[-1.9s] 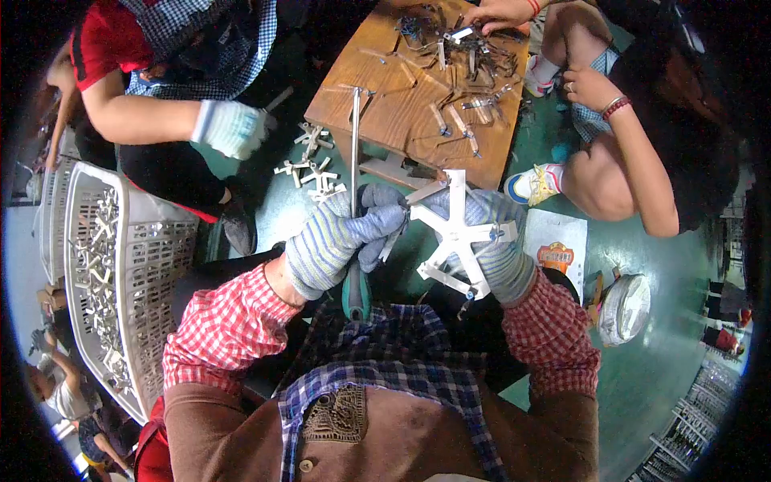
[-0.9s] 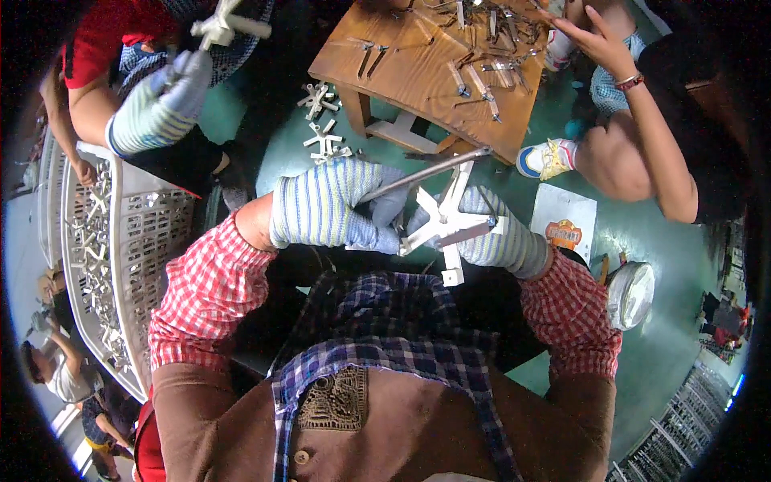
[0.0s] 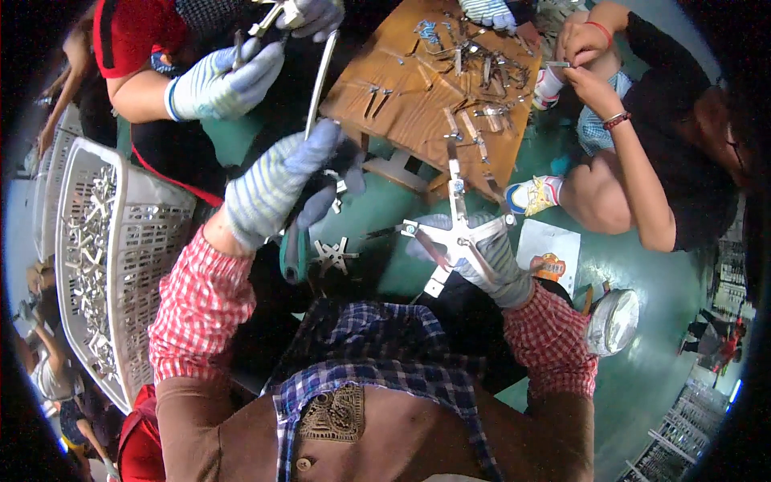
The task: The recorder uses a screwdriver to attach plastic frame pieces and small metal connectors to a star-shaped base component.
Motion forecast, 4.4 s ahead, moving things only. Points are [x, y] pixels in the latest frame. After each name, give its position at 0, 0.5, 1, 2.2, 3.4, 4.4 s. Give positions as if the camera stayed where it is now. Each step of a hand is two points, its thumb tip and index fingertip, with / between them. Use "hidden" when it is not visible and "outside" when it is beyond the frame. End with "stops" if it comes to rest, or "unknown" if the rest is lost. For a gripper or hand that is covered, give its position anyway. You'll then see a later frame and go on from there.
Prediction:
green-handled screwdriver: [306, 151] [362, 269] [357, 270] [353, 262] [327, 243] [343, 102]
white star-shaped base: [461, 240] [495, 223] [493, 228] [481, 227] [452, 251] [460, 232]
bent metal connector strip: [383, 231] [472, 201] [473, 202] [472, 232] hidden [404, 194]
left hand: [331, 120]/[356, 167] [378, 248]/[392, 261] [360, 281]/[380, 252] [356, 281]/[372, 241] [333, 252]/[362, 225] [359, 107]/[368, 91]
right hand: [429, 250]/[419, 214] [464, 206]/[470, 178] [478, 202]/[472, 174] [465, 224]/[488, 191] [448, 258]/[445, 242] [454, 216]/[431, 195]

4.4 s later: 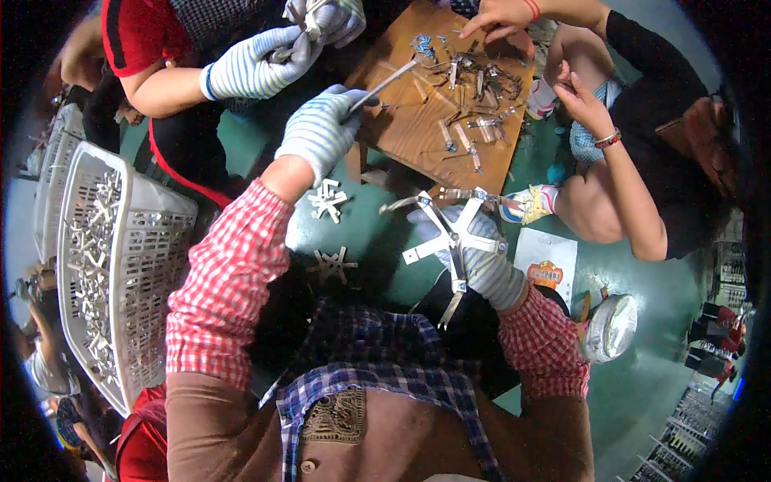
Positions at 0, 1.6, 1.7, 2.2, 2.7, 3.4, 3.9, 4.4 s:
green-handled screwdriver: [343, 114] [353, 192] [359, 196] [362, 196] [361, 200] [363, 218] [348, 194] [321, 174]
white star-shaped base: [455, 239] [469, 229] [467, 230] [467, 234] [463, 242] [455, 260] [448, 253] [461, 238]
bent metal connector strip: [401, 202] [475, 167] [476, 163] [436, 167] [428, 173] [413, 202] [475, 216] hidden
bent metal connector strip: hidden [392, 230] [397, 238] [400, 240] [398, 244] [382, 266] [376, 244] [398, 258]
left hand: [359, 119]/[368, 103] [399, 198]/[402, 197] [404, 207]/[407, 209] [407, 210]/[403, 219] [408, 213]/[403, 225] [397, 253]/[388, 233] [389, 229]/[391, 220] [333, 140]/[363, 175]
right hand: [449, 223]/[427, 204] [439, 228]/[439, 190] [489, 197]/[441, 188] [492, 208]/[444, 195] [445, 239]/[446, 208] [437, 254]/[439, 232] [426, 256]/[413, 234] [446, 219]/[427, 204]

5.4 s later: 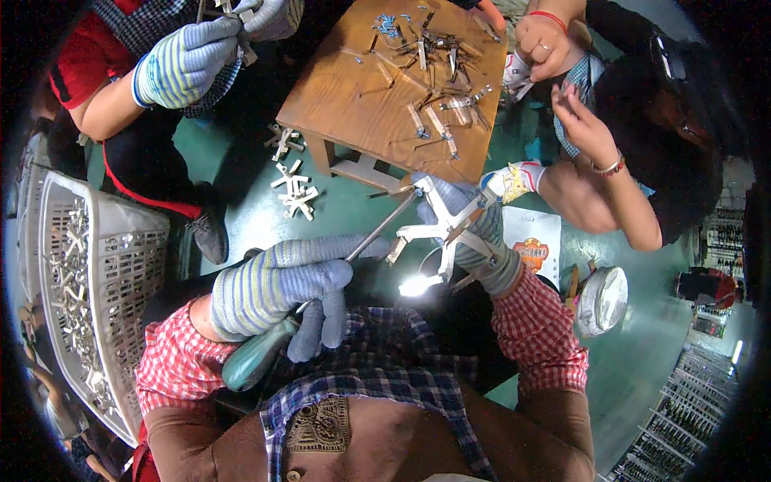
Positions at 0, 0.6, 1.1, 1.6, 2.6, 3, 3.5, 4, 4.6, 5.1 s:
green-handled screwdriver: [325, 280] [325, 277] [327, 288] [308, 270] [296, 254] [254, 207] [296, 245] [225, 235] [147, 241] [281, 221]
white star-shaped base: [449, 230] [450, 232] [446, 258] [427, 264] [426, 255] [437, 230] [407, 176] [250, 176] hidden hidden
bent metal connector strip: [392, 192] [435, 207] [417, 232] [387, 239] hidden hidden hidden hidden hidden hidden
left hand: [338, 275]/[374, 252] [339, 277]/[360, 250] [342, 292]/[361, 269] [319, 269]/[351, 244] [327, 255]/[355, 234] [293, 206]/[295, 191] [327, 236]/[351, 246] [222, 191]/[245, 196] [115, 199]/[143, 180] [322, 243]/[330, 223]
right hand: [421, 228]/[420, 191] [444, 217]/[448, 192] [453, 250]/[454, 234] [426, 275]/[414, 256] [423, 257]/[412, 249] [419, 241]/[411, 218] [392, 204]/[384, 187] [328, 238]/[323, 201] [343, 264]/[337, 201] [322, 307]/[315, 271]

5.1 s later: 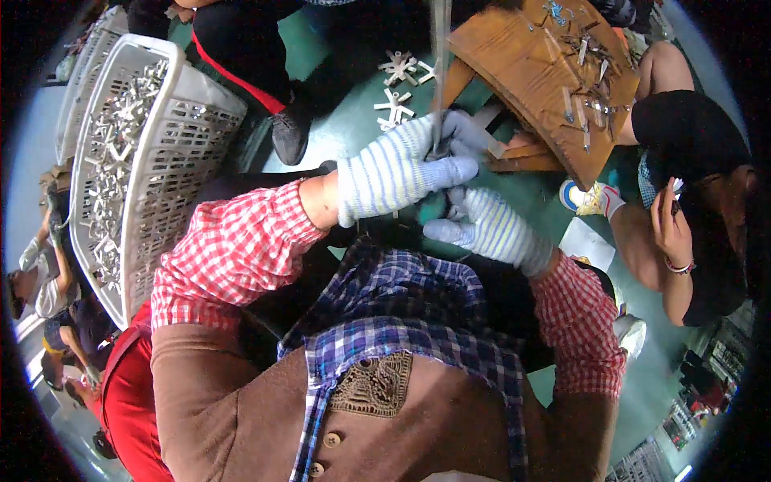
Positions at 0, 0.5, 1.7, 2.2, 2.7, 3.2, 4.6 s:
green-handled screwdriver: [436, 133] [386, 122] [404, 91] [504, 174] [510, 98] [530, 99] [510, 126]
white star-shaped base: hidden hidden [455, 153] [496, 234] [681, 223] [672, 223] [576, 221]
left hand: [476, 171]/[481, 156] [385, 131]/[385, 109] [423, 95]/[446, 78] [532, 217]/[518, 205] [533, 115]/[535, 104] [539, 107]/[554, 116] [552, 166]/[548, 161]
right hand: [428, 237]/[424, 200] [387, 194]/[384, 177] [470, 169]/[454, 153] [472, 225]/[481, 204] [675, 200]/[657, 165] [655, 196]/[643, 172] [539, 207]/[542, 171]

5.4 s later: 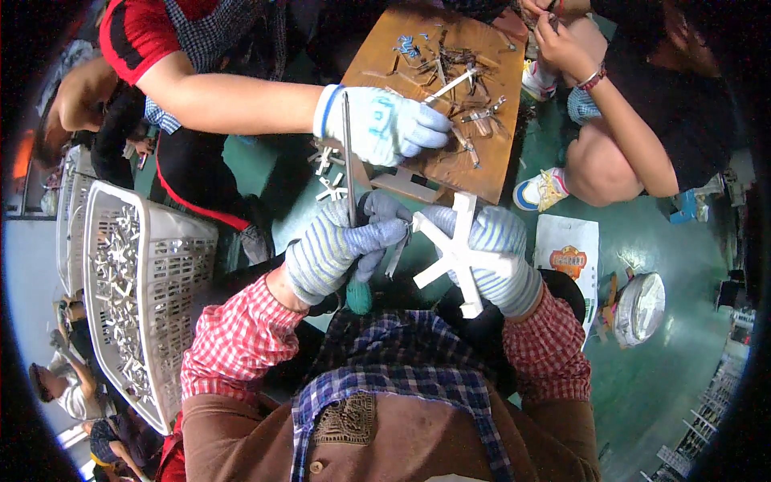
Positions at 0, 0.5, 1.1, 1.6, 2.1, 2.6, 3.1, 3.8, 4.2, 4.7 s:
green-handled screwdriver: [353, 214] [353, 213] [360, 239] [325, 174] [346, 293] [343, 292] [343, 291] [338, 278] [340, 276] [324, 265]
white star-shaped base: [459, 255] [453, 276] [432, 258] [453, 241] [483, 234] [479, 239] [477, 242] [463, 263] [460, 269] [451, 251]
bent metal connector strip: [396, 253] [378, 273] [369, 283] [379, 229] [424, 199] [420, 205] [423, 204] [414, 258] [418, 259] [411, 257]
left hand: [400, 226]/[404, 228] [393, 253]/[387, 247] [382, 277]/[383, 272] [322, 168]/[352, 180] [350, 289]/[382, 266] [352, 288]/[386, 266] [352, 285]/[384, 268] [344, 283]/[372, 263] [344, 282]/[370, 255] [336, 268]/[361, 243]
right hand: [452, 248]/[437, 231] [437, 268]/[432, 255] [433, 236]/[411, 245] [446, 223]/[414, 223] [455, 215]/[453, 180] [453, 219]/[449, 186] [456, 222]/[456, 187] [464, 245]/[452, 215] [463, 257]/[457, 246] [443, 263]/[437, 248]

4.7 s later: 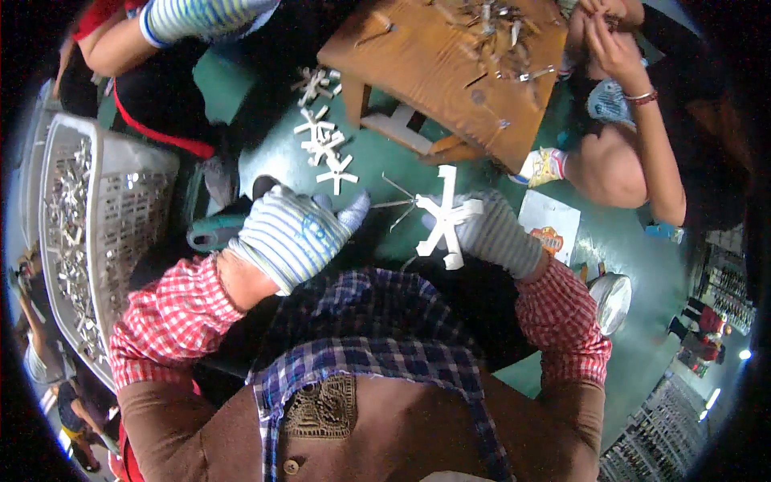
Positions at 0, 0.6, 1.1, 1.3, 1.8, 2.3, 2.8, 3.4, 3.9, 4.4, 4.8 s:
green-handled screwdriver: [307, 217] [383, 98] [454, 130] [457, 128] [390, 93] [284, 134] [315, 141] [331, 162] [342, 189] [331, 160] [288, 152]
white star-shaped base: [446, 217] [440, 260] [458, 275] [469, 273] [549, 206] [458, 185] [451, 204] [438, 226] [444, 241] [449, 205] [480, 188]
bent metal connector strip: [401, 217] [378, 250] [389, 263] [395, 257] [548, 137] [429, 115] [435, 142] [417, 175] [393, 179] [463, 159] [482, 137]
bent metal connector strip: [498, 124] [498, 124] [470, 126] [458, 127] [422, 131] [340, 194] [362, 198] [400, 202] [359, 243] [417, 169] [445, 145]
left hand: [321, 223]/[353, 195] [401, 112]/[403, 96] [470, 134]/[478, 131] [471, 132]/[482, 120] [434, 101]/[430, 97] [353, 155]/[348, 151] [379, 162]/[379, 152] [388, 173]/[387, 170] [383, 229]/[375, 225] [387, 194]/[382, 175] [310, 119]/[350, 146]
right hand: [436, 228]/[431, 211] [428, 269]/[428, 259] [450, 281]/[450, 269] [452, 281]/[446, 265] [534, 176]/[503, 157] [459, 157]/[411, 133] [469, 172]/[419, 138] [445, 206]/[448, 197] [430, 244]/[422, 231] [441, 200]/[407, 181] [442, 177]/[442, 147]

